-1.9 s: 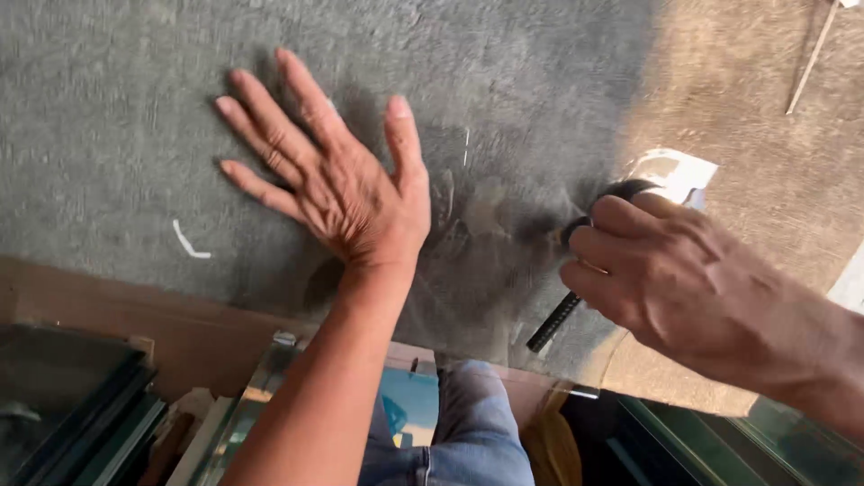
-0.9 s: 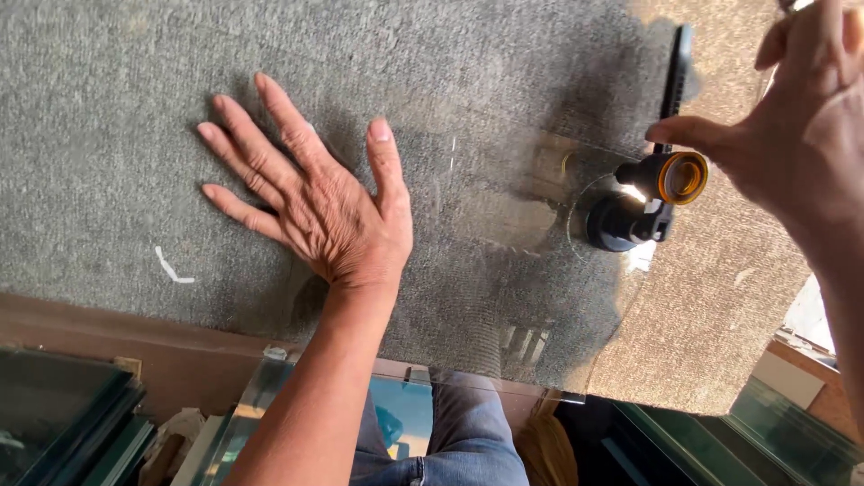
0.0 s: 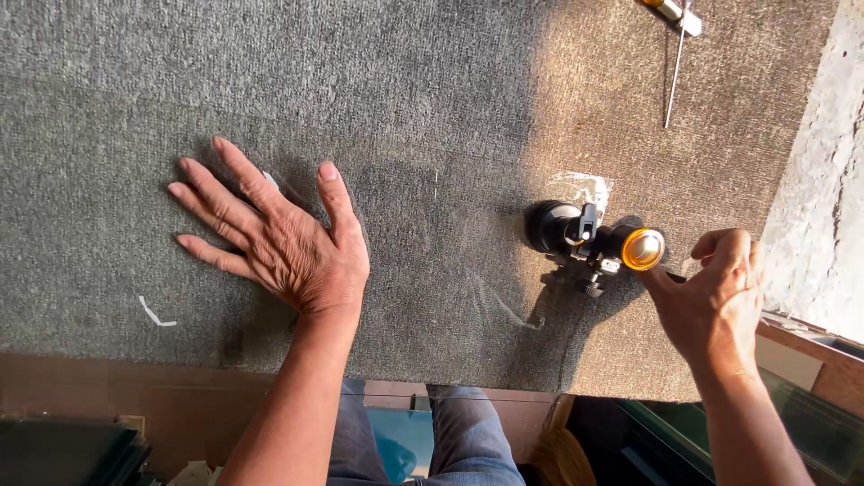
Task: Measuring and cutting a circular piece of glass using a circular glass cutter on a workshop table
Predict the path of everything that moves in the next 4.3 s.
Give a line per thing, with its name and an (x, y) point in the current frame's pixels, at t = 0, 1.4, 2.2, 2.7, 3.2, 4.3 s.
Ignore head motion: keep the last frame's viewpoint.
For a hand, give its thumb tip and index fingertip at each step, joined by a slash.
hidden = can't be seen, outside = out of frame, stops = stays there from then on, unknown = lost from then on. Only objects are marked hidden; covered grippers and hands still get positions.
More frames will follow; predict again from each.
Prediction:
black circular glass cutter with orange knob: (594, 240) (595, 251) (608, 251) (593, 264) (611, 244) (435, 19)
yellow pen-style glass cutter: (670, 11) (670, 11) (670, 11) (670, 11) (670, 11) (604, 295)
thin white swab stick: (675, 68) (675, 68) (675, 68) (675, 68) (664, 53) (683, 5)
left hand: (325, 164)/(218, 145) (426, 192)/(359, 120) (615, 246)/(596, 190) (589, 240)/(589, 197) (591, 251)/(601, 213) (433, 80)/outside
right hand: (638, 261)/(700, 258) (585, 231)/(589, 188) (615, 171)/(647, 181) (565, 236)/(601, 241) (678, 99)/(678, 116) (636, 337)/(637, 325)

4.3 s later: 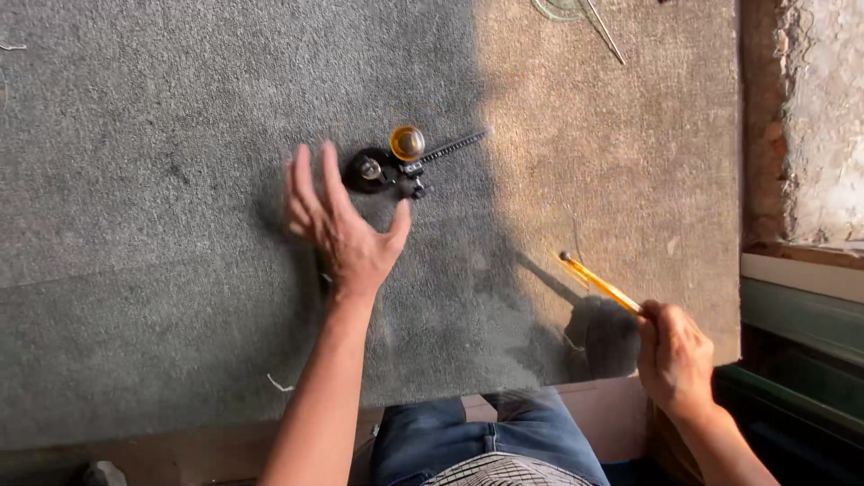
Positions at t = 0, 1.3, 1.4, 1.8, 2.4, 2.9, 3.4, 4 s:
black circular glass cutter with orange knob: (396, 165) (397, 166) (393, 163) (433, 193) (586, 369) stops
yellow pen-style glass cutter: (610, 290) (663, 224) (621, 177) (578, 164) stops
left hand: (406, 199)/(328, 146) (404, 188)/(347, 136) (397, 183)/(373, 144) (429, 208)/(424, 201) (569, 369)/(582, 346) (564, 370)/(557, 334) (567, 379)/(548, 327) (559, 363)/(548, 335)
right hand: (643, 321)/(643, 310) (667, 249)/(670, 263) (636, 204)/(645, 205) (627, 212)/(628, 202) (672, 346)/(659, 345) (670, 356)/(661, 352) (686, 338)/(676, 328) (680, 341)/(669, 336)

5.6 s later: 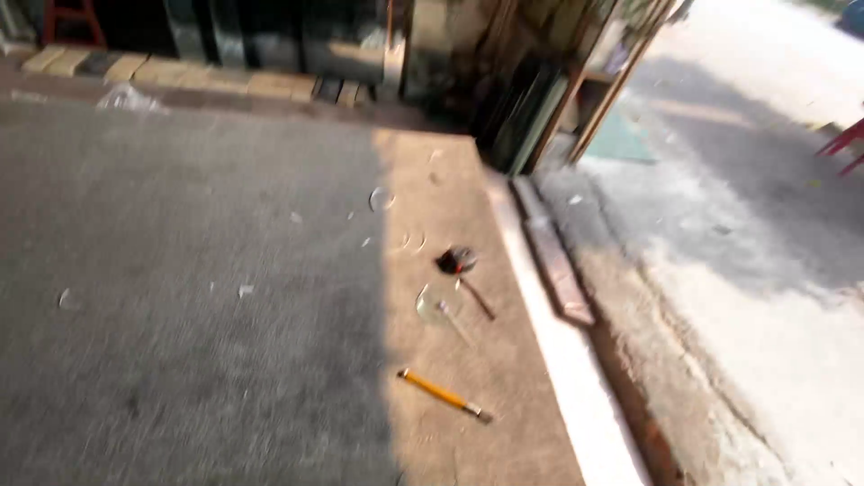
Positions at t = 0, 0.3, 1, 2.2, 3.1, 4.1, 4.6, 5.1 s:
thin white swab stick: (455, 323) (455, 323) (455, 323) hidden outside outside outside (470, 404)

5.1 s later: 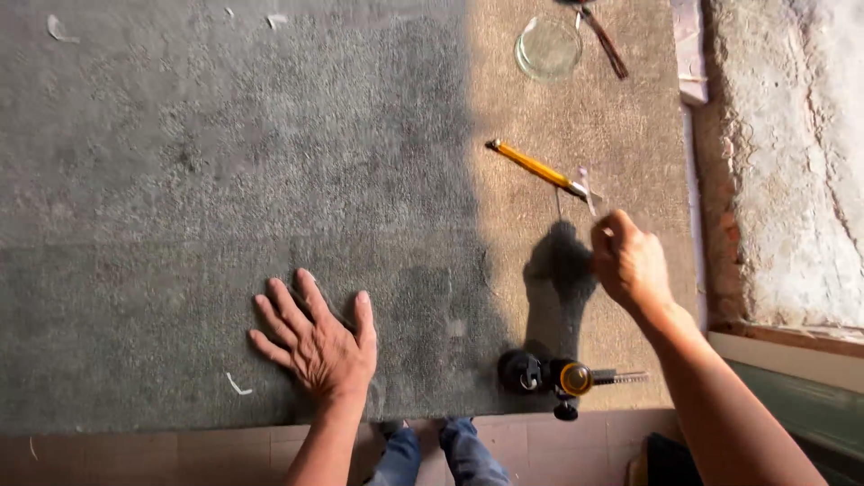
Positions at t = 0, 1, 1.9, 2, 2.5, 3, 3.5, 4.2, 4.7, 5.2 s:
black circular glass cutter with orange knob: (551, 377) (550, 389) (521, 406) (523, 417) (520, 399) (492, 378) (489, 396) (538, 348) (565, 362) (562, 363)
thin white swab stick: (589, 194) (577, 216) stops
left hand: (361, 296)/(300, 275) (363, 303)/(320, 277) (418, 291)/(425, 281) (366, 296)/(329, 271) (371, 299)/(319, 274) (366, 297)/(303, 274) (362, 296)/(294, 276) stops
right hand: (599, 232)/(601, 237) (628, 375)/(628, 376) (607, 410)/(605, 391) (615, 406)/(611, 390) (502, 457)/(500, 471) (486, 399)/(497, 391) (467, 411)/(438, 346) (538, 311)/(584, 258) (595, 356)/(650, 347) (593, 377)/(640, 374)

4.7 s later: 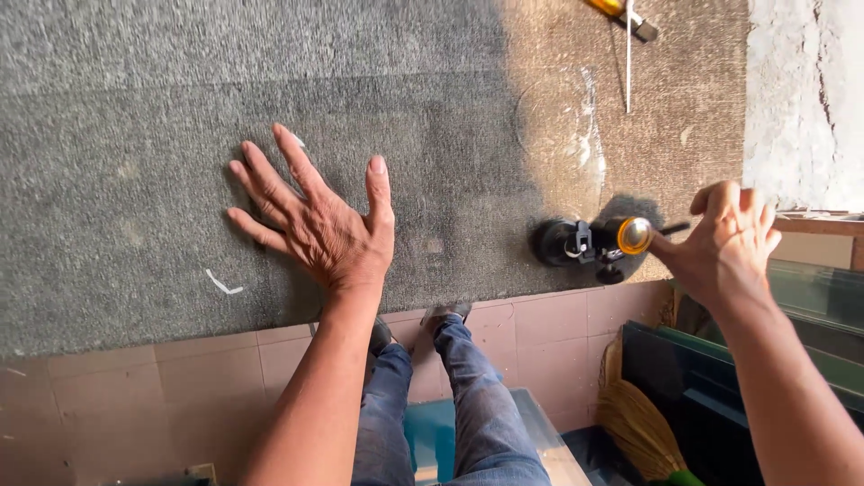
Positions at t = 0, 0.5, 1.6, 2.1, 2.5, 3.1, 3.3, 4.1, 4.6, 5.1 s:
black circular glass cutter with orange knob: (597, 243) (591, 246) (562, 252) (598, 247) (563, 146) outside stops
yellow pen-style glass cutter: (618, 12) (618, 12) (618, 12) (618, 12) (618, 12) (685, 149) (604, 295) (662, 273) (653, 98) (614, 79)
thin white swab stick: (629, 54) (629, 54) (629, 54) (633, 6) outside hidden hidden hidden hidden hidden
left hand: (375, 158)/(276, 130) (377, 161)/(276, 130) (599, 263)/(571, 240) (591, 257)/(607, 225) (575, 165)/(567, 119) (422, 7)/outside (411, 72)/outside (365, 136)/(293, 85) (370, 132)/(298, 84) (363, 127)/(294, 80)
right hand: (637, 230)/(699, 214) (632, 254)/(682, 247) (563, 260)/(571, 259) (628, 64)/(635, 70) outside (701, 186)/(707, 205) (610, 329)/(616, 320) (637, 303)/(638, 312) (587, 103)/(584, 98) (562, 75)/(559, 78)

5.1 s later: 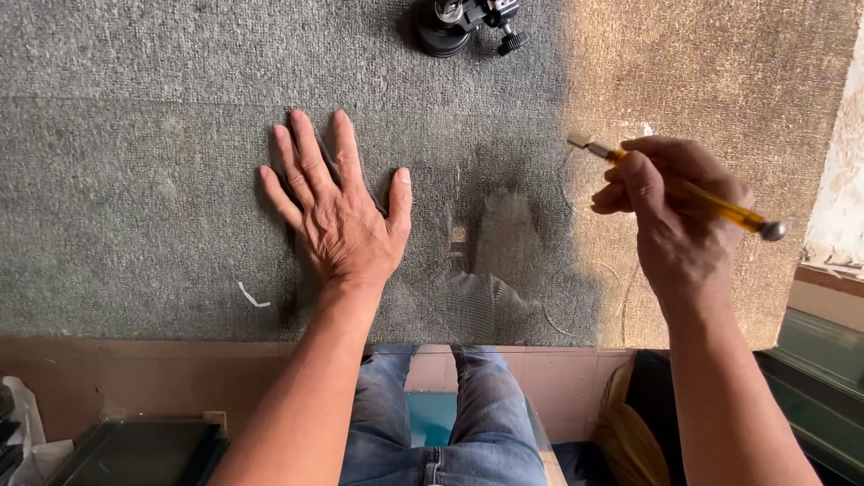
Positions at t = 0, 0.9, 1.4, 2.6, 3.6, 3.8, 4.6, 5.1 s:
yellow pen-style glass cutter: (682, 189) (637, 185) (635, 191) (627, 309) (583, 418) (589, 464) (598, 375) (572, 386)
left hand: (402, 169)/(338, 112) (401, 169)/(338, 114) (399, 170)/(334, 113) (402, 170)/(339, 116) (405, 172)/(340, 118) (405, 174)/(340, 120) (479, 326)/(477, 343) (472, 344)/(491, 357)
right hand: (624, 155)/(619, 152) (600, 143)/(608, 168) (599, 156)/(617, 176) (593, 266)/(605, 283) (558, 370)/(570, 401) (569, 429)/(565, 447) (578, 345)/(570, 370) (554, 364)/(553, 400)

